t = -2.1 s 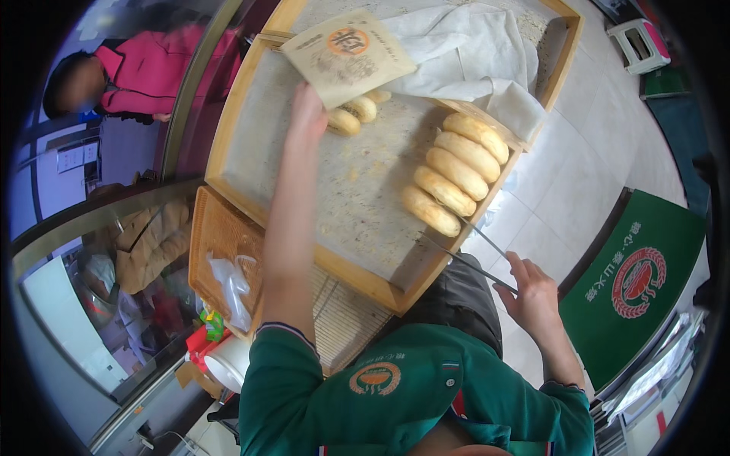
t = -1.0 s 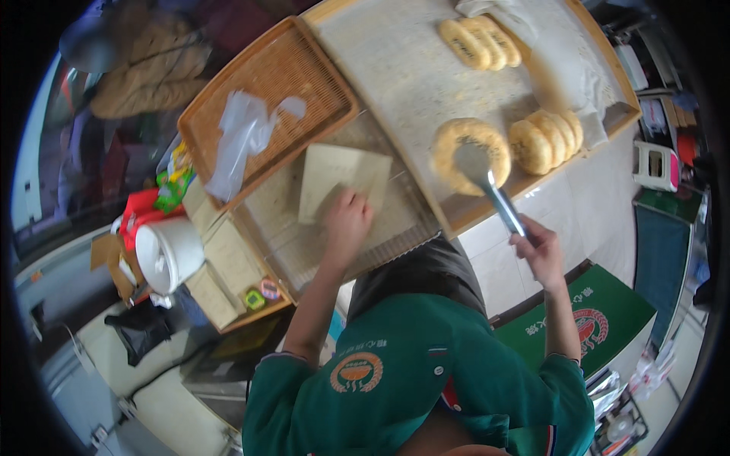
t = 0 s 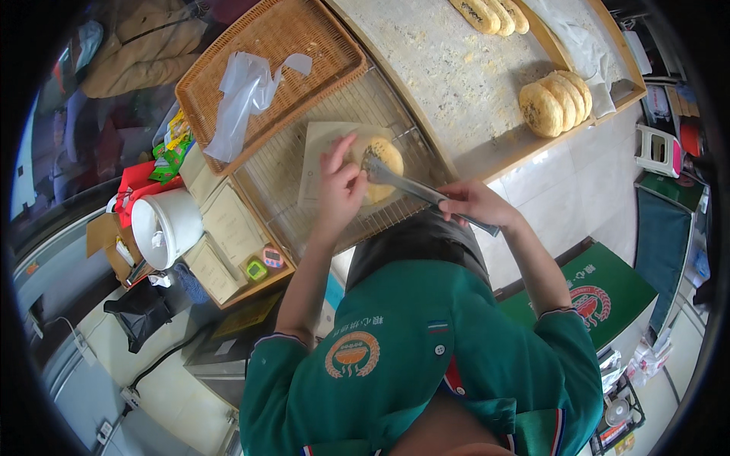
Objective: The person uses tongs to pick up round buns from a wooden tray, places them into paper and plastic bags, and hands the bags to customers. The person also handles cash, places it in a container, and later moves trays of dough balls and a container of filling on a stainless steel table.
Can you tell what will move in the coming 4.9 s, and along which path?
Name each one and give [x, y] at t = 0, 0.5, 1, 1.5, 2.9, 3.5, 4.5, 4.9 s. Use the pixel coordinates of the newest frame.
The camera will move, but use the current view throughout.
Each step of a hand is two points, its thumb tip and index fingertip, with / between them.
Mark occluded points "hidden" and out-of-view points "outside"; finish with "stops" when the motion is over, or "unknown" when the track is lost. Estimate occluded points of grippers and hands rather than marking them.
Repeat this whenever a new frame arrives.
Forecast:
metal tongs: [424, 193] [412, 193] [284, 239] [283, 250] [375, 187] [461, 173] [570, 160] [482, 164]
small printed paper bag: [331, 163] [316, 167] [216, 245] [204, 256] [212, 273] stops
brown paper bag: hidden hidden hidden hidden [247, 212] [347, 137] [341, 145] [340, 143]
round sesame bun: [376, 166] [374, 161] [257, 231] [260, 252] [335, 165] [419, 124] [372, 134] [369, 138]
round sesame bun: [540, 109] [540, 109] [540, 109] [540, 109] [540, 109] [540, 109] [540, 109] [449, 130]
left hand: [363, 174]/[354, 182] [351, 184]/[347, 190] [241, 261]/[237, 263] [220, 283]/[220, 287] [243, 219]/[237, 210] [350, 151]/[347, 149] [395, 149]/[387, 142] [369, 152]/[371, 126]
right hand: [440, 205]/[434, 203] [427, 205]/[416, 198] [303, 243]/[305, 240] [307, 247]/[303, 244] [402, 206]/[394, 198] [475, 202]/[468, 183] [577, 190]/[591, 173] [514, 196]/[512, 176]

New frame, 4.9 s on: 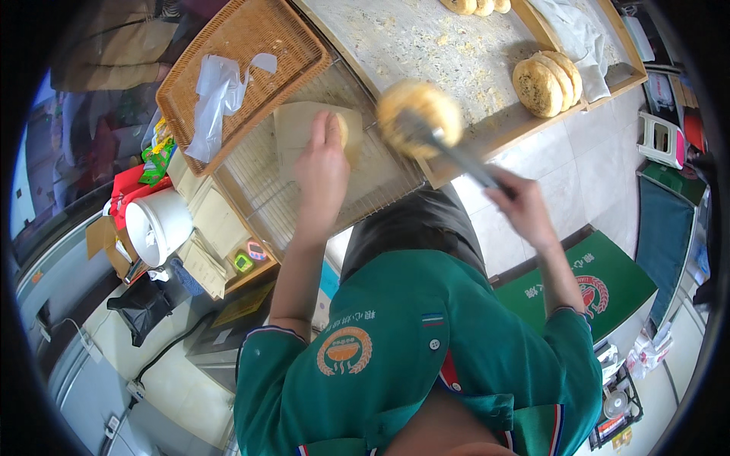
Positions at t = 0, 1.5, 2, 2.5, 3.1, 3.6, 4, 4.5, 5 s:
metal tongs: [454, 154] [506, 98] [562, 143] [432, 150] [414, 159] [583, 142] [550, 122] [404, 202] [466, 193]
brown paper bag: [314, 137] [414, 24] stops
brown paper bag: hidden [225, 209] [217, 222] [331, 137] [325, 149] [316, 137] [315, 138] [309, 152] [377, 66]
round sesame bun: [536, 88] [536, 88] [530, 90] [397, 125] [340, 148] [342, 136] [340, 142] hidden hidden
round sesame bun: [554, 81] [554, 81] [554, 81] [554, 81] [554, 81] [554, 81] [532, 79] [360, 185] hidden
left hand: [333, 147]/[334, 121] [227, 216]/[223, 210] [193, 220]/[191, 216] [339, 144]/[338, 142] [307, 159]/[309, 153] [346, 151]/[338, 149] [330, 162]/[331, 143] [341, 187]/[353, 155] [435, 156]/[448, 125]
right hand: [489, 188]/[488, 166] [523, 138]/[524, 130] [566, 168]/[579, 155] [470, 188]/[466, 171] [456, 177]/[454, 156] [588, 169]/[604, 152] [558, 161]/[558, 146] [427, 212]/[420, 199] [453, 172]/[447, 168]

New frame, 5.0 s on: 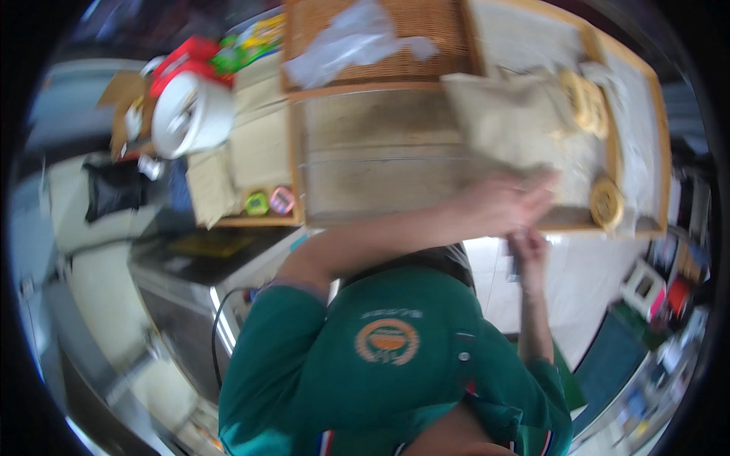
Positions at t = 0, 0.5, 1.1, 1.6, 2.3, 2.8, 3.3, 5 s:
metal tongs: [516, 253] [561, 129] [622, 237] [600, 224] [468, 218] [449, 218] [480, 222] [577, 172]
small printed paper bag: [211, 185] [211, 185] [212, 178] [327, 118] [397, 143] [389, 181] [419, 143] [514, 29]
brown paper bag: [508, 120] [523, 63] stops
round sesame bun: [606, 204] [606, 204] [606, 204] [604, 192] [451, 180] [437, 176] hidden [520, 29]
clear plastic bag: [348, 43] [348, 43] [348, 43] [348, 43] [348, 43] [348, 43] [348, 43] [385, 61]
left hand: [520, 214]/[544, 199] [265, 140]/[249, 135] [218, 190]/[210, 184] [342, 159]/[341, 153] [427, 169]/[416, 170] [434, 145]/[431, 143] [480, 203]/[479, 198] [370, 52]/[359, 41]
right hand: [515, 232]/[510, 227] [562, 111]/[557, 119] [608, 267]/[622, 267] [589, 253]/[594, 247] [480, 251]/[478, 237] [458, 247]/[455, 232] [474, 229]/[472, 214] [421, 79]/[425, 62]

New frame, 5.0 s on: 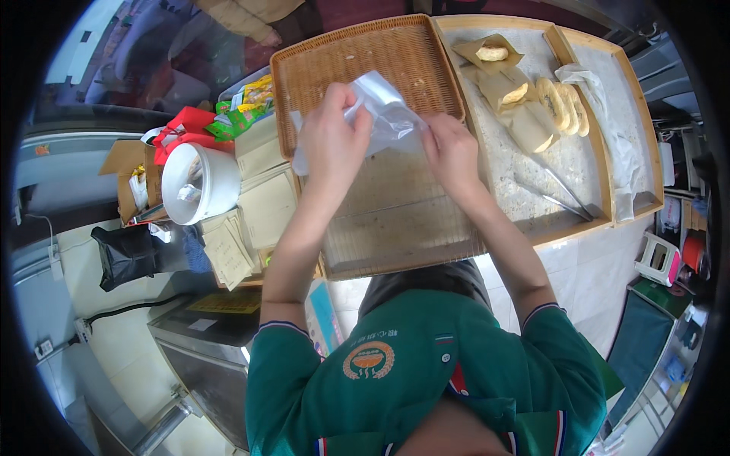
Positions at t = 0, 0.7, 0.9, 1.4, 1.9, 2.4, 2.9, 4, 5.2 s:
small printed paper bag: [486, 54] [486, 54] [486, 54] [486, 54] [476, 42] [402, 92] [403, 101] [430, 97] [430, 97]
brown paper bag: [530, 125] [530, 125] [530, 125] [530, 125] [530, 125] [530, 125] [530, 125] [530, 125] [517, 116]
brown paper bag: [503, 89] [503, 89] [503, 89] [503, 89] [503, 89] [503, 89] [503, 89] [509, 66] [370, 121]
clear plastic bag: [376, 114] [427, 110] [449, 161] [402, 9] [373, 56] [389, 88] [401, 94] [390, 113] [390, 113]
left hand: [364, 113]/[352, 105] [319, 127]/[310, 120] [387, 84]/[363, 63] [360, 61]/[377, 61] [359, 71]/[372, 67] [330, 123]/[344, 113] [345, 138]/[347, 125] [509, 89]/[482, 75] [507, 123]/[488, 116]
right hand: [414, 131]/[415, 114] [510, 80]/[508, 95] [455, 111]/[463, 114] [490, 20]/[500, 30] [482, 48]/[491, 31] [418, 68]/[417, 60] [416, 84]/[413, 72] [524, 65]/[524, 65] [532, 109]/[543, 110]

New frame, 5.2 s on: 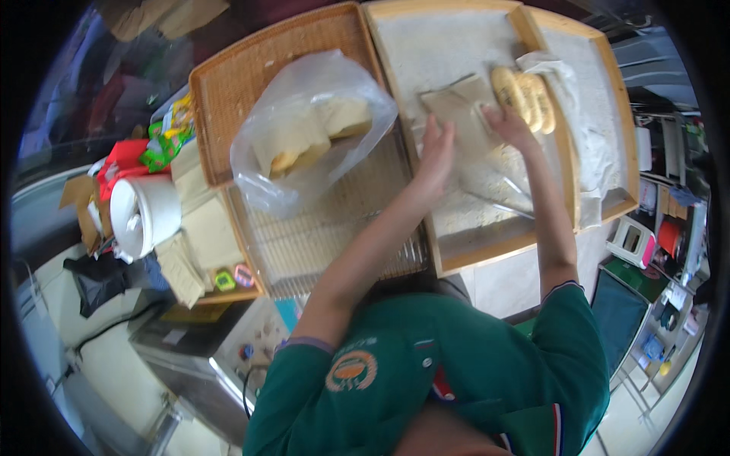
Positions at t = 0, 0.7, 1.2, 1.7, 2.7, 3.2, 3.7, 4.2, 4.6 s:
brown paper bag: [463, 116] [359, 151] [338, 96] [270, 193] hidden hidden hidden hidden hidden
brown paper bag: [290, 139] [290, 139] [290, 139] [215, 170] hidden hidden hidden hidden hidden
clear plastic bag: [310, 128] [301, 106] [322, 121] [284, 134] [340, 225] [338, 250] [504, 155] [485, 46] [443, 37]
green 50-yuan banknote: hidden hidden hidden hidden hidden [435, 3] [435, 3] outside [402, 2]
left hand: [448, 127]/[429, 116] [247, 166]/[220, 154] [345, 212]/[344, 202] [126, 140]/[126, 128] [311, 249]/[315, 240] [329, 274]/[335, 269] outside/[358, 27] outside/[392, 2] [381, 15]/[388, 15]
right hand: [484, 104]/[500, 102] [379, 104]/[360, 116] [348, 52]/[337, 57] [342, 82]/[310, 73] [349, 219]/[353, 218] [363, 258]/[367, 243] [539, 84]/[535, 111] outside outside

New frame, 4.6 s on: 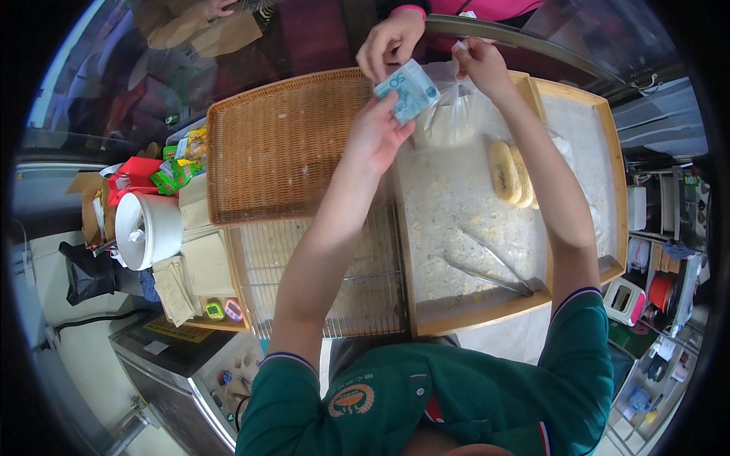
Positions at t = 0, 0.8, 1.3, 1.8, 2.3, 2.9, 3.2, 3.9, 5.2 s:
clear plastic bag: [447, 112] [464, 95] [291, 137] stops
green 50-yuan banknote: [407, 91] [204, 206] [140, 253] [132, 272] [102, 276] [110, 260] [115, 251] stops
brown 20-yuan banknote: hidden hidden hidden hidden hidden [126, 218] [98, 235] [121, 280] hidden
blue 10-yuan banknote: hidden hidden hidden hidden hidden hidden [151, 255] [151, 255] [122, 272]
left hand: [390, 91]/[396, 91] [227, 185]/[236, 172] [151, 250]/[153, 240] [134, 275]/[135, 254] [110, 268]/[110, 267] [115, 253]/[117, 242] [102, 253]/[98, 242] [114, 276]/[117, 272] [122, 277]/[125, 260]
right hand: [453, 46]/[458, 58] [494, 45]/[493, 45] [164, 249]/[161, 244] [142, 268]/[149, 276] [152, 199]/[153, 200] [124, 209]/[124, 206] [88, 229]/[88, 222] [147, 225]/[149, 222] [122, 266]/[121, 259]

